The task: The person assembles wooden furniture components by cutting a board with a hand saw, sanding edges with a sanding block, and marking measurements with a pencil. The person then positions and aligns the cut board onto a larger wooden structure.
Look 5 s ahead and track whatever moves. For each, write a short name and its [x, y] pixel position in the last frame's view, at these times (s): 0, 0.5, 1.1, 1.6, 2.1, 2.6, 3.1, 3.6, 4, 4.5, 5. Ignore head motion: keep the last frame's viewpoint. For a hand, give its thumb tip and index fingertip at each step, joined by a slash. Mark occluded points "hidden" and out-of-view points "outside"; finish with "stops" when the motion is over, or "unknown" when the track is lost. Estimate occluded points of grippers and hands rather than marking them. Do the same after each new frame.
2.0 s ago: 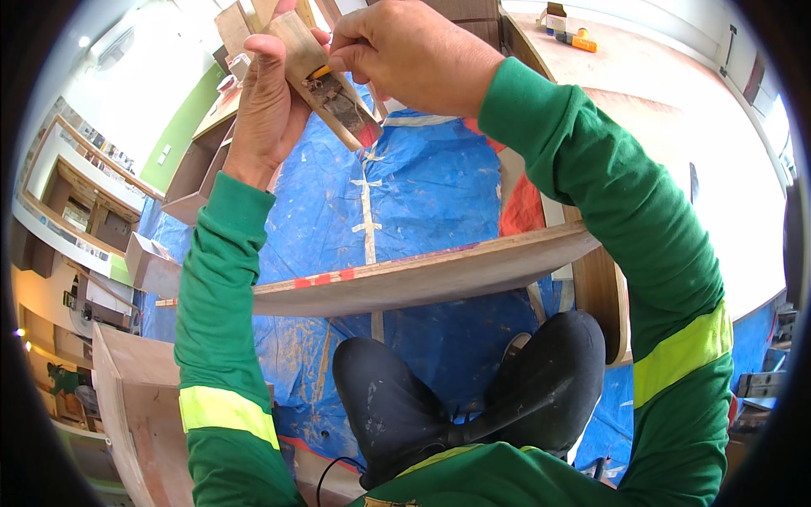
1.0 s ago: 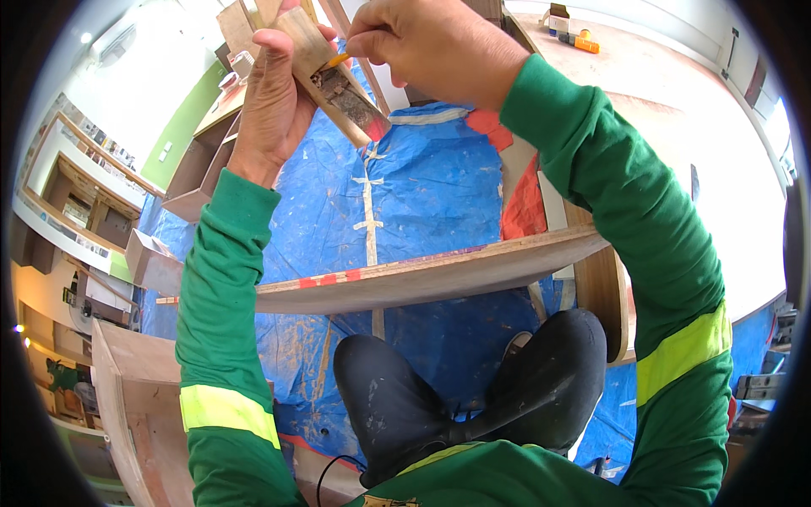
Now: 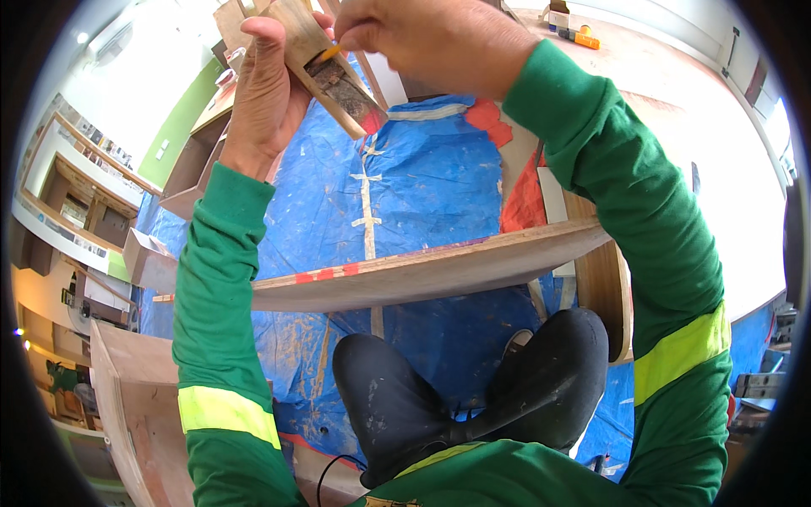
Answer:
wooden hand plane: [321, 63] [290, 83] [331, 72] [325, 90] [276, 109] [284, 122] [230, 136] [340, 121] [394, 50] [326, 281] [527, 283]
yellow pencil: [329, 53] [593, 180] [676, 264] [674, 270] stops
plywood board: [393, 276] [393, 276] [393, 276] [393, 276] [393, 276] [393, 276] [393, 276] [393, 276] [393, 276] [374, 276] [341, 245]
left hand: [251, 5]/outside [232, 32]/[285, 14] [380, 85]/[424, 57] [333, 42]/outside [274, 69]/[275, 34] [260, 65]/[272, 26] [114, 101]/[195, 42] [224, 74]/[306, 32] [131, 364]/[132, 346] [215, 314]/[228, 289] [137, 273]/[158, 235]
right hand: [353, 47]/[355, 48] [661, 42]/[641, 31] [683, 272]/[681, 268] [666, 245]/[697, 205] [346, 469]/[330, 446] [392, 442]/[406, 414] [332, 273]/[372, 168] [360, 245]/[388, 194] [383, 163]/[413, 121] [359, 326]/[383, 285] [516, 331]/[579, 302]

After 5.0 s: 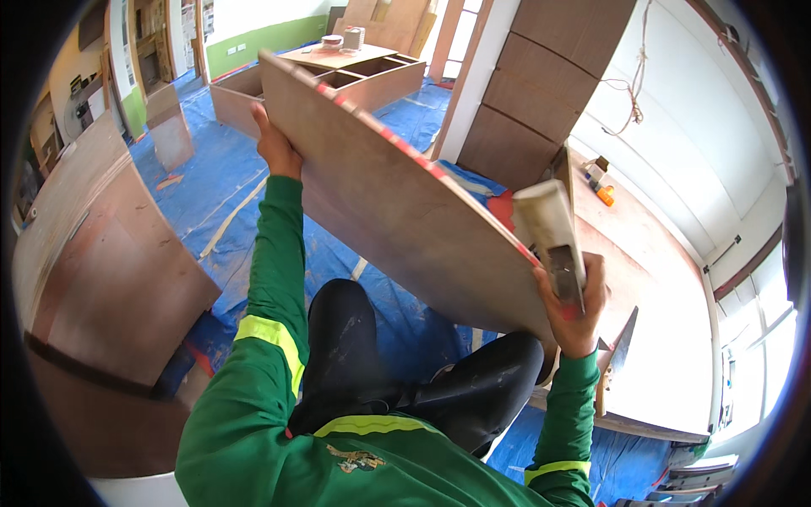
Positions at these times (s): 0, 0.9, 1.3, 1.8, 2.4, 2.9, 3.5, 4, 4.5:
wooden hand plane: [555, 247] [518, 298] [584, 302] [638, 243] [481, 123] [502, 100] [379, 98] hidden hidden
plywood board: [405, 215] [417, 191] [406, 251] [424, 250] [424, 250] [424, 250] [459, 228] [450, 224] [463, 238]
left hand: [252, 106]/[279, 102] [412, 63]/[424, 49] [454, 159]/[416, 190] [431, 137]/[423, 146] [464, 137]/[447, 106] [426, 185]/[394, 117] [312, 81]/[329, 84] [320, 79]/[340, 84] [321, 76]/[336, 85]
right hand: [540, 271]/[572, 262] [497, 319]/[501, 309] [589, 321]/[570, 298] [644, 285]/[630, 240] [516, 136]/[546, 85] [487, 104]/[488, 111] [369, 104]/[394, 100] [314, 59]/[331, 60] [347, 76]/[358, 83]

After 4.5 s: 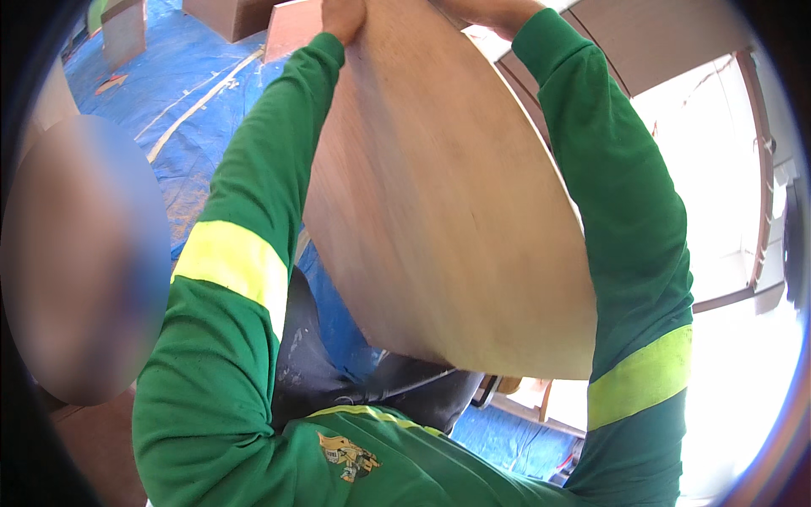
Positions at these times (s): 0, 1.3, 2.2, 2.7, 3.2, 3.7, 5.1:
wooden hand plane: hidden [622, 327] [468, 26] outside outside outside [526, 104]
plywood board: [444, 203] [410, 211] [439, 204] [442, 186] [423, 189] [434, 187] [430, 225]
right hand: outside [616, 376]/[625, 331] outside outside outside outside [538, 147]/[542, 130]

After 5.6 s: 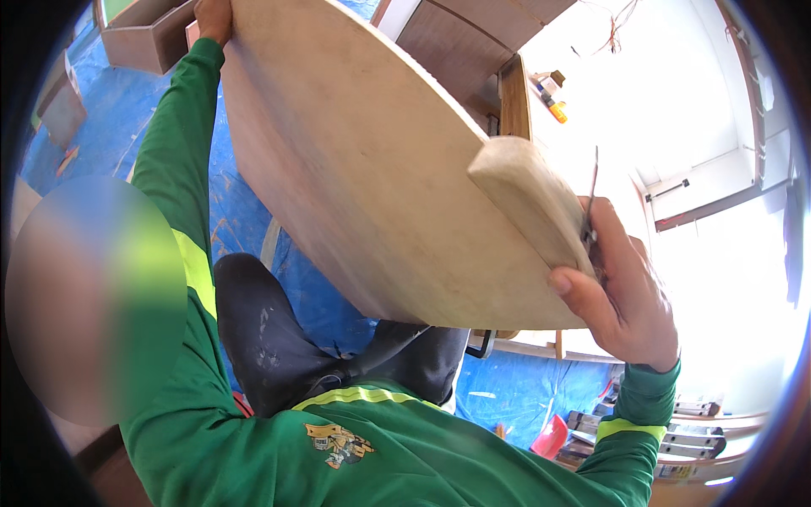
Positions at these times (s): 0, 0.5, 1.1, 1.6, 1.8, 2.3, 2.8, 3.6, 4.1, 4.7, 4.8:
wooden hand plane: [542, 218] [599, 352] [467, 245] [456, 245] [455, 246] [454, 246] [451, 245] [457, 96] outside outside outside
plywood board: [367, 177] [336, 197] [484, 195] [466, 156] [479, 144] [447, 159] [442, 173] [391, 195] [355, 178] [347, 172] [354, 180]
left hand: outside outside [508, 226]/[517, 157] [487, 145]/[508, 51] [480, 150]/[512, 54] [446, 155]/[466, 47] [446, 154]/[468, 41] [500, 356]/[479, 297] [520, 347]/[535, 327] [525, 348]/[554, 343] [523, 341]/[554, 333]
right hand: [554, 273]/[573, 220] [606, 376]/[578, 346] [459, 251]/[450, 234] [453, 249]/[438, 237] [452, 250]/[437, 238] [451, 249]/[434, 239] [448, 248]/[431, 239] [482, 119]/[449, 104] outside/[379, 1] outside outside

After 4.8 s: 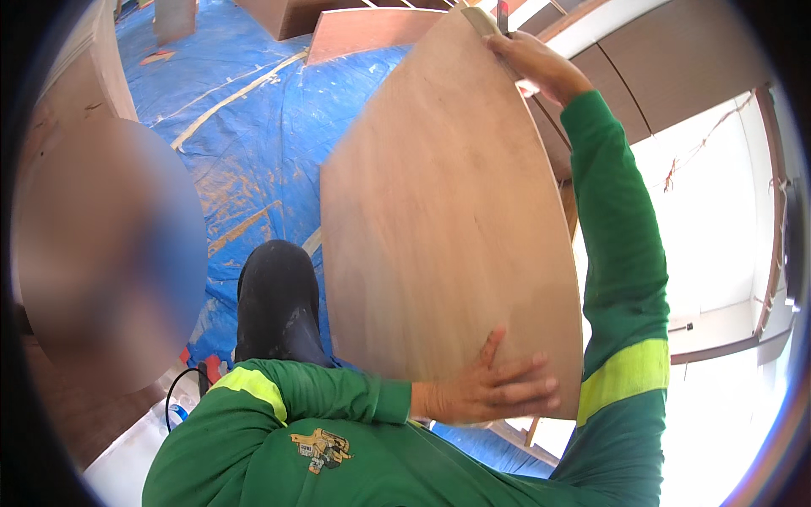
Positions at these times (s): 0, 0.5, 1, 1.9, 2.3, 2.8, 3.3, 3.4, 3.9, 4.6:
wooden hand plane: [492, 34] [518, 57] [500, 32] [603, 301] [555, 312] [593, 353] [524, 316] [522, 314] [514, 313] [532, 245]
plywood board: [444, 228] [453, 229] [447, 220] [482, 261] [428, 257] [451, 275] [382, 114] [369, 83] [408, 223] [397, 279]
left hand: [524, 404]/[557, 400] [526, 411]/[558, 405] [526, 411]/[554, 409] [477, 365]/[508, 319] outside/[398, 9] outside unknown
right hand: [485, 38]/[490, 48] [517, 59]/[520, 72] [494, 37]/[493, 51] [578, 348]/[589, 300] [534, 399]/[520, 315] [565, 426]/[553, 362] [508, 343]/[521, 325] [506, 331]/[510, 317] [511, 318]/[501, 306] [531, 266]/[515, 243]

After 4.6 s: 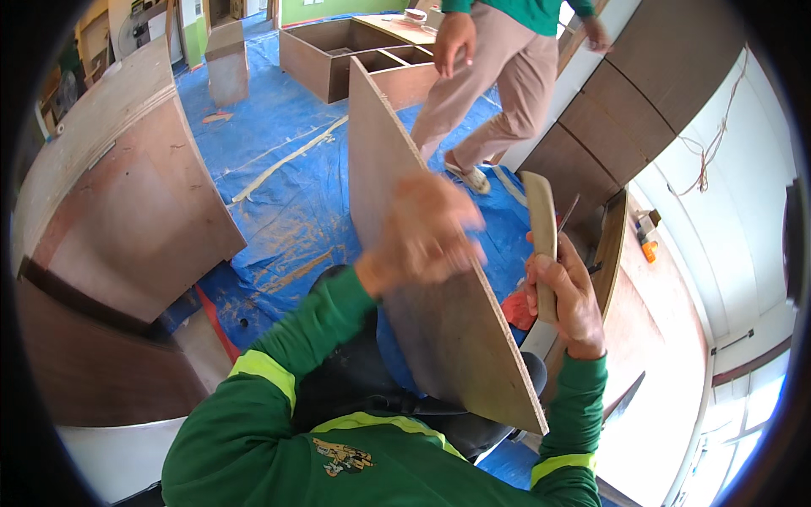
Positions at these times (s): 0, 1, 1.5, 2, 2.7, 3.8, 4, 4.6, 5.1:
wooden hand plane: [544, 243] [345, 45] [387, 99] [446, 154] hidden [526, 315] [429, 135] hidden hidden
plywood board: [424, 273] [441, 239] [440, 266] [455, 256] [455, 267] [448, 291] [450, 273] [457, 259] [456, 293]
left hand: [482, 252]/[474, 223] [352, 62]/[355, 60] [339, 58]/[346, 63] [356, 59]/[359, 58] [363, 59]/[368, 61] [371, 59]/[371, 59] [361, 59]/[368, 64] [375, 60]/[380, 60] [377, 53]/[379, 57]
right hand: [542, 259]/[531, 246] [339, 56]/[351, 58] [387, 137]/[413, 123] [439, 178]/[467, 159] [399, 97]/[417, 91] [520, 348]/[550, 317] [430, 155]/[462, 150] [382, 63]/[386, 61] [446, 142]/[470, 150]

